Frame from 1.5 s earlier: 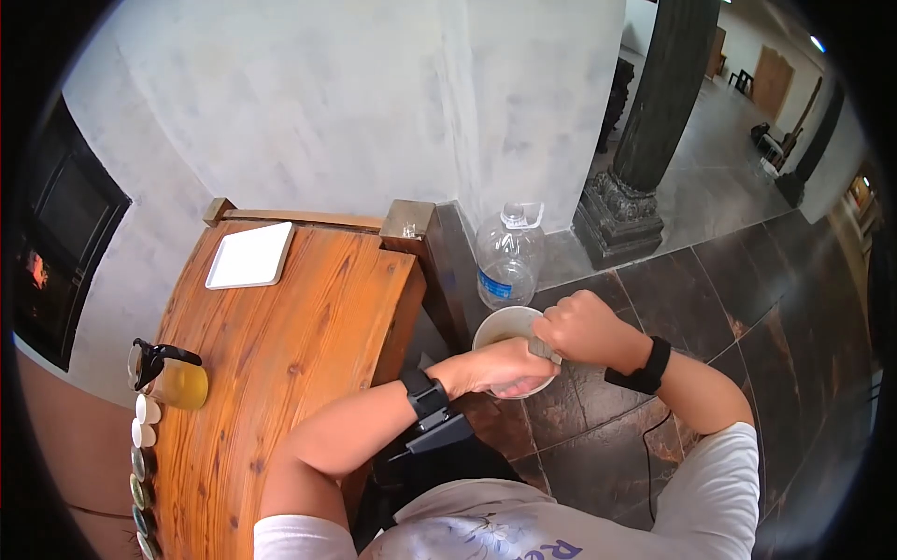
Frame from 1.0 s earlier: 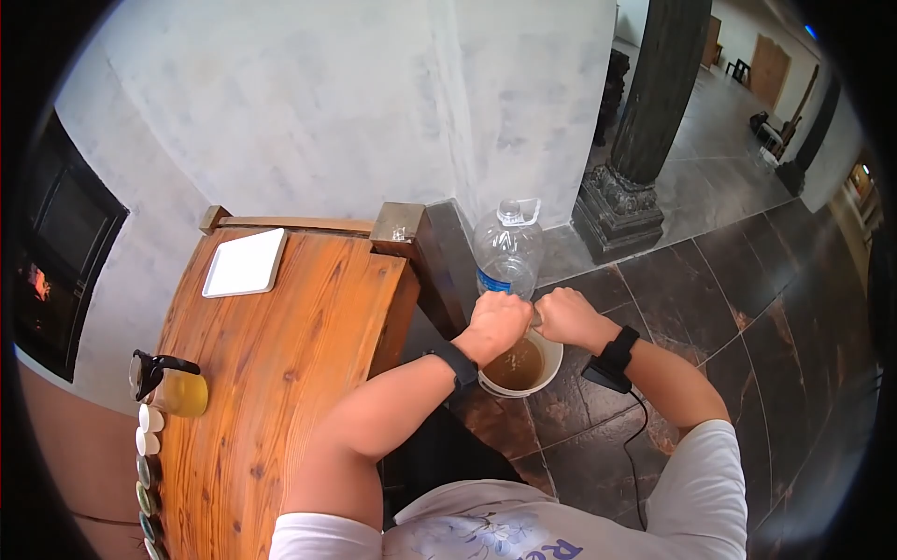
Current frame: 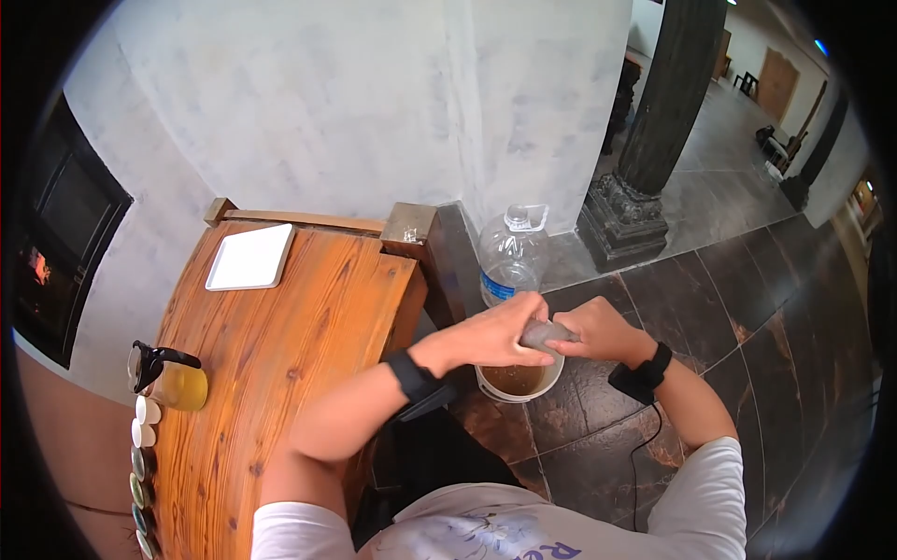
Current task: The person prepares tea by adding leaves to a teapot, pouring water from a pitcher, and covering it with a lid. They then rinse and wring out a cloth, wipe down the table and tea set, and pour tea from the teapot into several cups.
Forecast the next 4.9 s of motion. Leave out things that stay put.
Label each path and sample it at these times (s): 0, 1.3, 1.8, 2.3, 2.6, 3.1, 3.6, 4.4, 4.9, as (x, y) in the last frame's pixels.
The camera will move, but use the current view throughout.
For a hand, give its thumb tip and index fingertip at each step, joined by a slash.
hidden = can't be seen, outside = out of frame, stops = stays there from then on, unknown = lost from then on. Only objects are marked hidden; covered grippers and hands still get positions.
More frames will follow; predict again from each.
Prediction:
small grey and pink rag: (544, 335) (529, 349) (540, 321) (542, 315) (553, 320) (536, 419) (529, 435) (525, 377) (527, 302)
left hand: (543, 346)/(537, 319) (526, 370)/(536, 365) (524, 313)/(531, 307) (534, 302)/(538, 293) (531, 309)/(543, 288) (518, 399)/(573, 436) (523, 461)/(538, 459) (510, 386)/(533, 342) (517, 267)/(529, 263)
right hand: (552, 348)/(572, 335) (543, 351)/(553, 338) (536, 334)/(540, 334) (531, 323)/(546, 336) (549, 304)/(558, 331) (558, 429)/(580, 390) (545, 446)/(561, 415) (517, 397)/(515, 382) (542, 332)/(543, 307)

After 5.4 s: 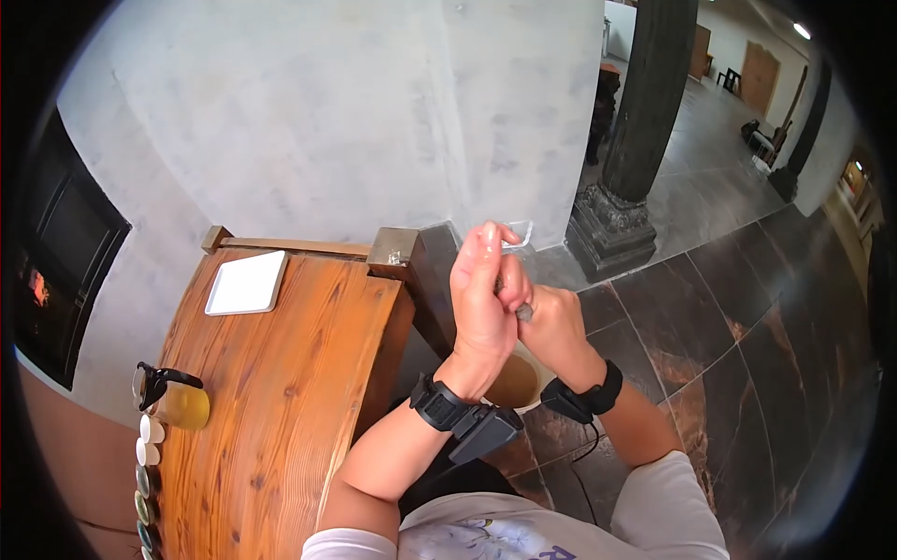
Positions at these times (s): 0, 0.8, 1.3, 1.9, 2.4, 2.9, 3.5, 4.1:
small grey and pink rag: (523, 311) hidden hidden (517, 354) (307, 424) (216, 484) (225, 454) (221, 441)
left hand: (484, 229)/(515, 247) (617, 345)/(574, 345) (591, 410)/(552, 392) (535, 400)/(530, 397) (306, 504)/(289, 487) unknown
right hand: (506, 310)/(514, 297) (509, 334)/(530, 323) (533, 361)/(537, 342) (519, 356)/(522, 352) (322, 400)/(315, 382) (213, 447)/(207, 439) (239, 427)/(225, 423) (216, 415)/(223, 412)

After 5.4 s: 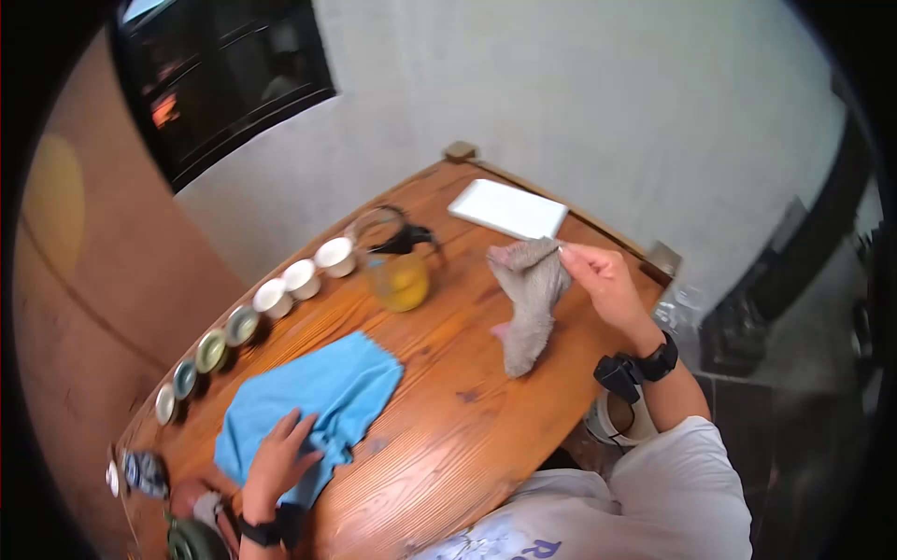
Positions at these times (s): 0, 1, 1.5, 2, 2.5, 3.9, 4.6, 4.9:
small grey and pink rag: (528, 298) (683, 198) (656, 261) stops
blue cloth: (311, 406) (315, 402) (316, 403) (295, 418) (287, 437) (314, 422) (309, 441) (312, 444)
left hand: (319, 458)/(312, 419) (313, 462)/(308, 423) (313, 462)/(310, 424) (346, 488)/(322, 432) (313, 546)/(300, 518) (341, 468)/(320, 417) (309, 515)/(278, 465) (275, 541)/(257, 512)
right hand: (569, 253)/(552, 252) (679, 207)/(679, 200) (652, 242)/(650, 241) (547, 336)/(539, 318) (385, 435)/(370, 424) (368, 446)/(331, 410) (385, 436)/(347, 407) (398, 433)/(364, 404)

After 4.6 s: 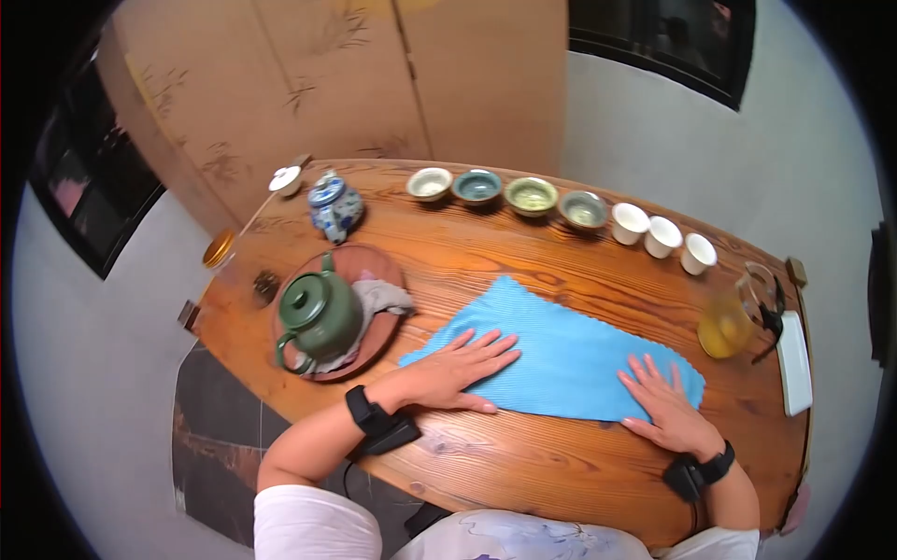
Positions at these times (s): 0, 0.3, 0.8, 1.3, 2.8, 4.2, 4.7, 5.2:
blue cloth: (554, 357) (552, 361) (552, 361) (552, 361) (552, 370) (608, 387) (559, 369) (533, 359)
cream tea bowl: (430, 185) (430, 185) (430, 185) (430, 185) (429, 166) (764, 250) (605, 342) (598, 349)
left hand: (493, 414)/(518, 351) (444, 409)/(460, 369) (287, 342)/(281, 337) (270, 348)/(252, 333) (415, 169)/(417, 175) (759, 235)/(769, 217) (604, 345)/(602, 331) (593, 357)/(590, 347)
right hand: (625, 427)/(624, 376) (639, 438)/(638, 388) (565, 445)/(558, 392) (555, 452)/(550, 395) (677, 390)/(687, 382) (686, 407)/(679, 393) (642, 415)/(651, 379) (603, 414)/(602, 399)

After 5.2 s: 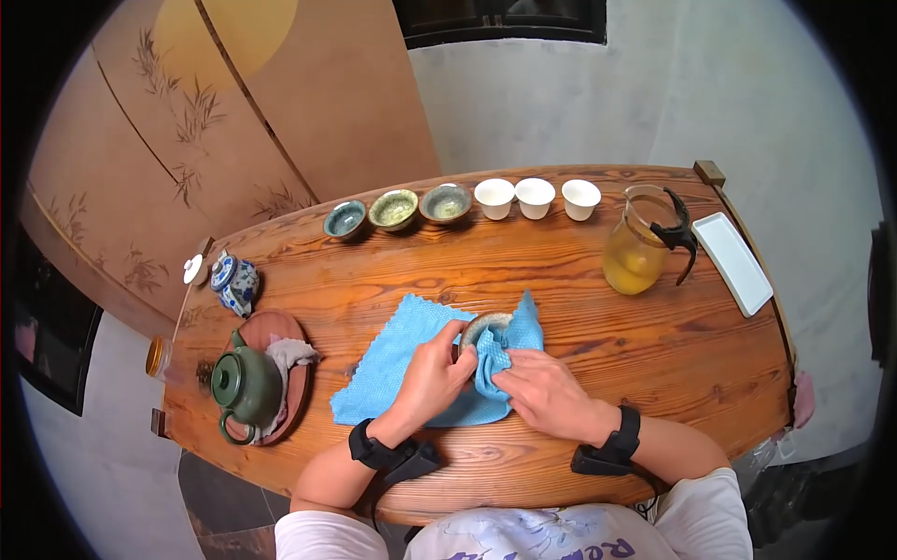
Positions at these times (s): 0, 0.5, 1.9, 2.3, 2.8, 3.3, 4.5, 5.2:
blue cloth: (435, 364) (440, 362) (446, 362) (453, 363) (476, 366) (477, 357) (433, 363) (446, 362)
cream tea bowl: (485, 336) (361, 264) (299, 236) stops
teal tea bowl: (345, 220) (345, 220) (340, 216) (492, 144) (667, 173) (529, 210) (360, 257) (339, 222)
left hand: (475, 348)/(473, 337) (340, 276)/(343, 268) (330, 225)/(335, 227) (463, 150)/(468, 156) (639, 159)/(646, 132) (497, 214)/(500, 209) (344, 267)/(350, 265) (332, 227)/(340, 232)
right hand: (510, 397)/(501, 384) (525, 375)/(521, 365) (527, 377)/(514, 363) (523, 382)/(510, 368) (525, 383)/(518, 372) (536, 362)/(529, 345) (516, 356)/(513, 357) (525, 340)/(508, 332)

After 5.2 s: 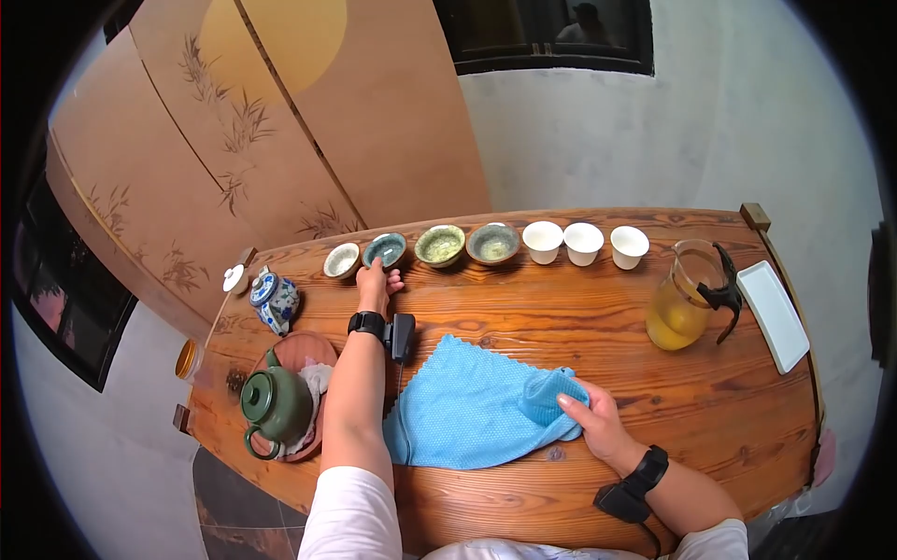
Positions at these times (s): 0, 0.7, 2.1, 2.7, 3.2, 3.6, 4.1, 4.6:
blue cloth: (479, 409) (492, 408) (514, 414) (457, 415) (486, 418) (486, 413) (494, 410) (510, 415)
yellow-green tea bowl: (440, 246) (436, 245) (504, 315) (515, 410) (463, 322) (429, 251) stops
left hand: (377, 256)/(384, 261) (422, 255)/(428, 254) (479, 318)/(489, 303) (499, 409)/(507, 399) (440, 328)/(449, 318) (417, 259)/(419, 257) (418, 249)/(427, 260) (485, 244)/(484, 256)
right hand: (560, 397)/(545, 386) (562, 395)/(545, 385) (578, 393)/(583, 362) (534, 452)/(517, 428) (535, 437)/(534, 418) (538, 423)/(539, 408) (549, 409)/(552, 396) (557, 398)/(558, 387)

